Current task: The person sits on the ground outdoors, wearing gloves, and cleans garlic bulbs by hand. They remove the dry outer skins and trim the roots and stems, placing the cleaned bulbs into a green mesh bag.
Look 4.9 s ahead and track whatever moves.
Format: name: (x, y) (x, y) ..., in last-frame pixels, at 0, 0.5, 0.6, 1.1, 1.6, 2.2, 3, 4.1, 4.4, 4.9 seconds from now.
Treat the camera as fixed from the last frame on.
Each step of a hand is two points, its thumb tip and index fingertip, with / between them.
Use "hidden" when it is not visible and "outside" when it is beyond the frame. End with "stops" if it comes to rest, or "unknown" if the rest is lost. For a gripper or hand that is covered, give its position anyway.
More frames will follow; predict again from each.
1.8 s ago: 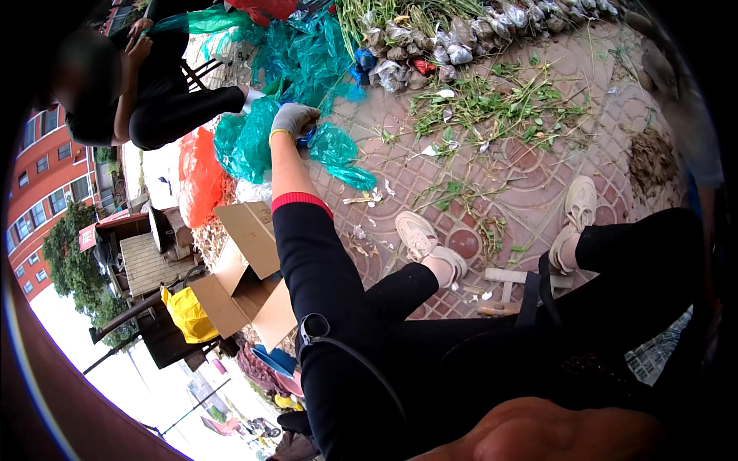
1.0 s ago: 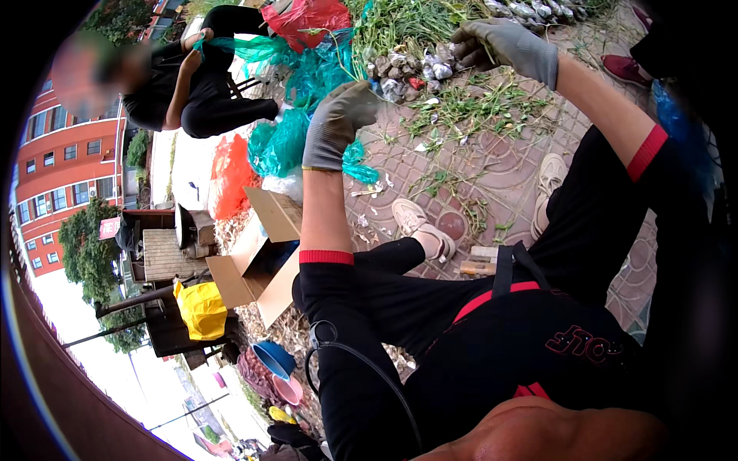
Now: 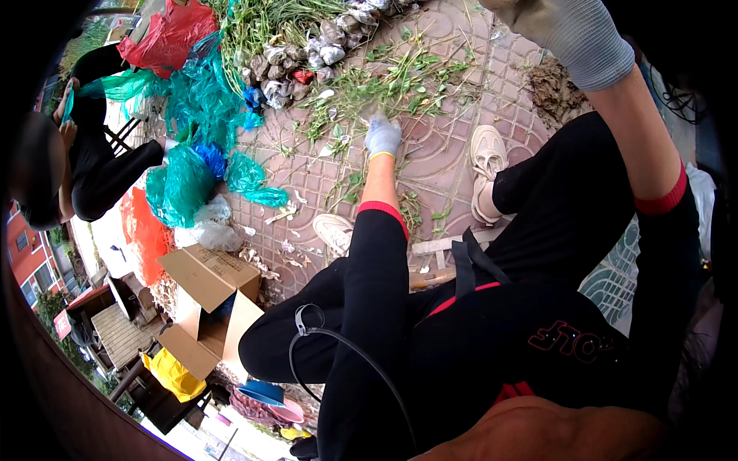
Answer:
bunch of leafy green stalks: hidden hidden hidden (338, 64) (359, 76) (473, 6) outside (397, 23) (389, 33) (384, 48)
left hand: (401, 113)/(393, 105) (348, 99)/(347, 93) (330, 102)/(328, 96) (249, 105)/(252, 95) (261, 98)/(262, 93) (302, 60)/(290, 54) (423, 91)/(417, 82) (272, 80)/(274, 65) (262, 94)/(266, 83) (280, 88)/(282, 78)
right hand: outside outside outside (407, 53)/(397, 77) (416, 77)/(402, 105) unknown

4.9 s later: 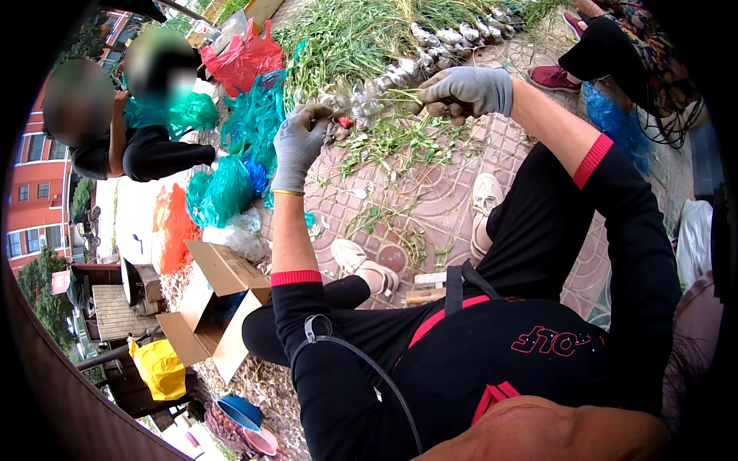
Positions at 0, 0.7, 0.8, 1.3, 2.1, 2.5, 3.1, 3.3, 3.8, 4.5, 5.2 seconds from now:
bunch of leafy green stalks: (392, 97) (338, 83) (317, 104) (315, 146) (316, 138) (320, 139) (326, 146) (325, 150) (315, 142) (268, 147) (248, 163)
left hand: (326, 118)/(328, 112) (319, 113)/(332, 119) (311, 114)/(327, 120) (308, 127)/(325, 129) (308, 114)/(326, 115) (312, 121)/(327, 124) (316, 123)/(343, 125) (317, 123)/(345, 129) (306, 120)/(332, 131) (260, 115)/(273, 118) (225, 126)/(237, 126)
right hand: (419, 95)/(416, 112) (366, 55)/(366, 81) (349, 74)/(347, 88) (321, 114)/(314, 118) (317, 106)/(315, 107) (323, 100)/(319, 101) (317, 107)/(314, 107) (318, 111)/(315, 112) (314, 109)/(308, 115) (343, 10)/outside (560, 260)/(560, 254)

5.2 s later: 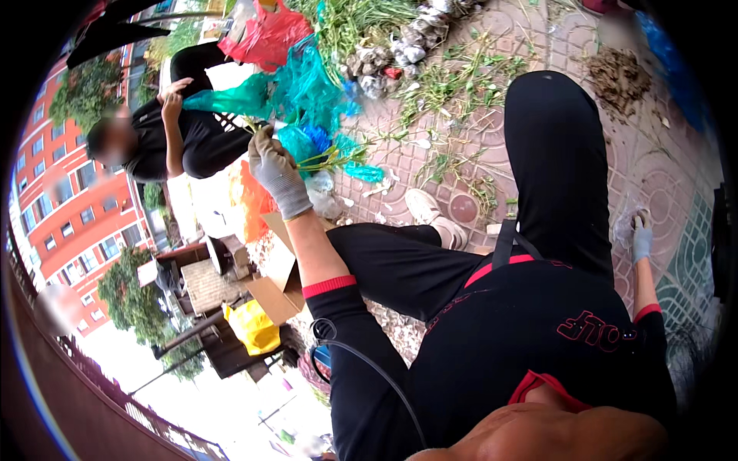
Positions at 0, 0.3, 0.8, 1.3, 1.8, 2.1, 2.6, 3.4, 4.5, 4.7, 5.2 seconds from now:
bunch of leafy green stalks: (294, 159) (271, 214) (280, 201) (334, 228) (376, 216) (341, 217) (289, 203) (328, 154) (334, 159) stops
small green plastic sheet: (364, 172) (364, 172) (364, 172) (364, 172) (362, 189) (320, 184) (294, 149) (337, 100) (337, 99) (343, 100) (331, 72)
left hand: (259, 133)/(271, 128) (231, 194)/(232, 189) (256, 183)/(258, 182) (333, 202)/(334, 207) (365, 188)/(369, 191) (332, 192)/(332, 190) (293, 182)/(297, 181) (307, 106)/(308, 102) (293, 108)/(296, 109) stops
right hand: (637, 213)/(637, 206) (649, 181)/(648, 173) (641, 172)/(639, 164) (663, 196)/(659, 190) (676, 125)/(671, 119) outside (303, 122)/(308, 115) (328, 73)/(335, 66) (326, 69)/(321, 82) (329, 70)/(327, 85) (325, 32)/(317, 47)

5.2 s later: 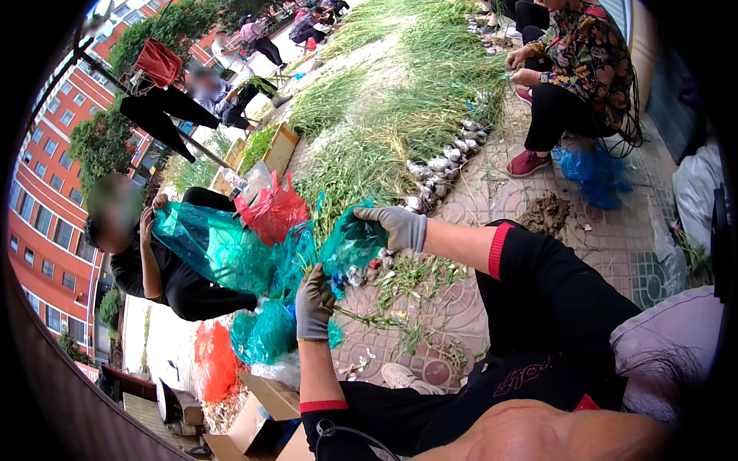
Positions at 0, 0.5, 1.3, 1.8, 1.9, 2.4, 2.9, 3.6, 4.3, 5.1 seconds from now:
bunch of leafy green stalks: (344, 310) (343, 310) (364, 301) (366, 306) (367, 305) (366, 305) (365, 305) (363, 307) (360, 307) (370, 296)
small green plastic sheet: (352, 240) (502, 181) (586, 203) (549, 229) (550, 232) (547, 233) (543, 234) (541, 235) (542, 238) (507, 211)
left hand: (318, 263)/(319, 266) (318, 268)/(330, 267) (338, 260)/(350, 261) (343, 263)/(352, 265) (343, 264)/(352, 265) (343, 265)/(352, 266) (343, 266)/(351, 267) (341, 267)/(350, 267) (340, 269)/(349, 269) (336, 254)/(356, 254)
right hand: (357, 208)/(349, 218) (527, 167)/(520, 167) (580, 202)/(579, 209) (526, 254)/(530, 234) (529, 254)/(532, 237) (535, 245)/(531, 232) (547, 241)/(547, 231) (531, 240)/(533, 230) (529, 242)/(530, 236) (529, 192)/(512, 188)

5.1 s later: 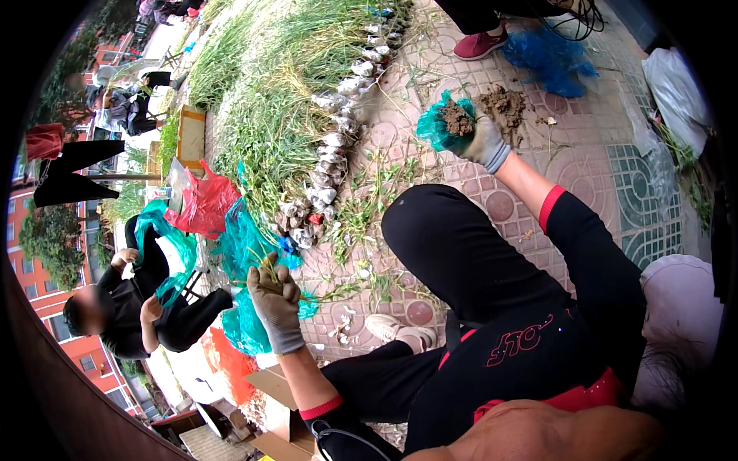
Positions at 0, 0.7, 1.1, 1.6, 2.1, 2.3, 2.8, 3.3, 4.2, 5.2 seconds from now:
bunch of leafy green stalks: (306, 294) (259, 296) (294, 291) (308, 291) (303, 292) (304, 290) (305, 295) (300, 301) (318, 323) (329, 322)
small green plastic sheet: (442, 127) (312, 248) (322, 280) (336, 288) (330, 298) (330, 294) (334, 293) (331, 294) (321, 291) (320, 281)
clump of brown mud: (457, 118) (312, 236) (322, 270) (332, 276) (331, 285) (339, 278) (343, 277) (339, 278) (320, 276) hidden
left hand: (252, 268)/(272, 255) (254, 293)/(260, 282) (293, 295)/(292, 289) (313, 294)/(306, 291) (313, 294)/(303, 292) (311, 289)/(292, 281) (308, 288)/(310, 276) (312, 296)/(310, 287) (303, 289)/(308, 278) (304, 273)/(314, 268)
right hand: (464, 100)/(440, 99) (291, 202)/(285, 230) (295, 240)/(296, 267) (310, 259)/(304, 277) (309, 277)/(310, 285) (317, 279)/(313, 278) (328, 285)/(316, 280) (307, 267)/(308, 277) (313, 265)/(308, 268) (307, 264)/(313, 261)

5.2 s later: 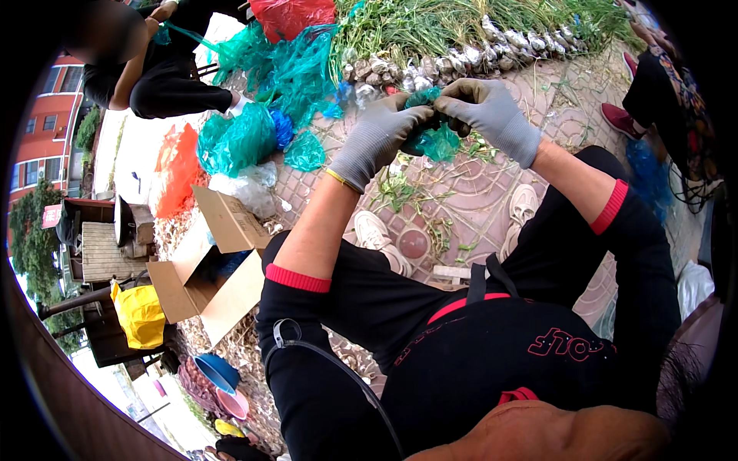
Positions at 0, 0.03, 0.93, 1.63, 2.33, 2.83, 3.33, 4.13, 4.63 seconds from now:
bunch of leafy green stalks: (394, 173) (395, 173) (393, 159) (403, 175) (399, 158) (393, 164) (393, 176) (405, 177) (406, 179)
small green plastic sheet: (431, 127) (432, 127) (425, 112) (427, 110) (418, 106) (426, 110) (428, 117) (430, 129) (423, 126)
left hand: (431, 105)/(433, 112) (429, 102)/(434, 110) (415, 88)/(418, 79) (425, 113)/(413, 81) (420, 104)/(429, 93) (436, 110)/(425, 108) (436, 110)/(418, 104) (426, 137)/(424, 131) (430, 114)/(433, 118)
right hand: (442, 101)/(441, 106) (440, 102)/(440, 107) (435, 98)/(428, 97) (441, 94)/(428, 107) (453, 78)/(442, 62) (441, 103)/(443, 88) (442, 132)/(422, 86) (435, 164)/(415, 96) (435, 138)/(413, 96)

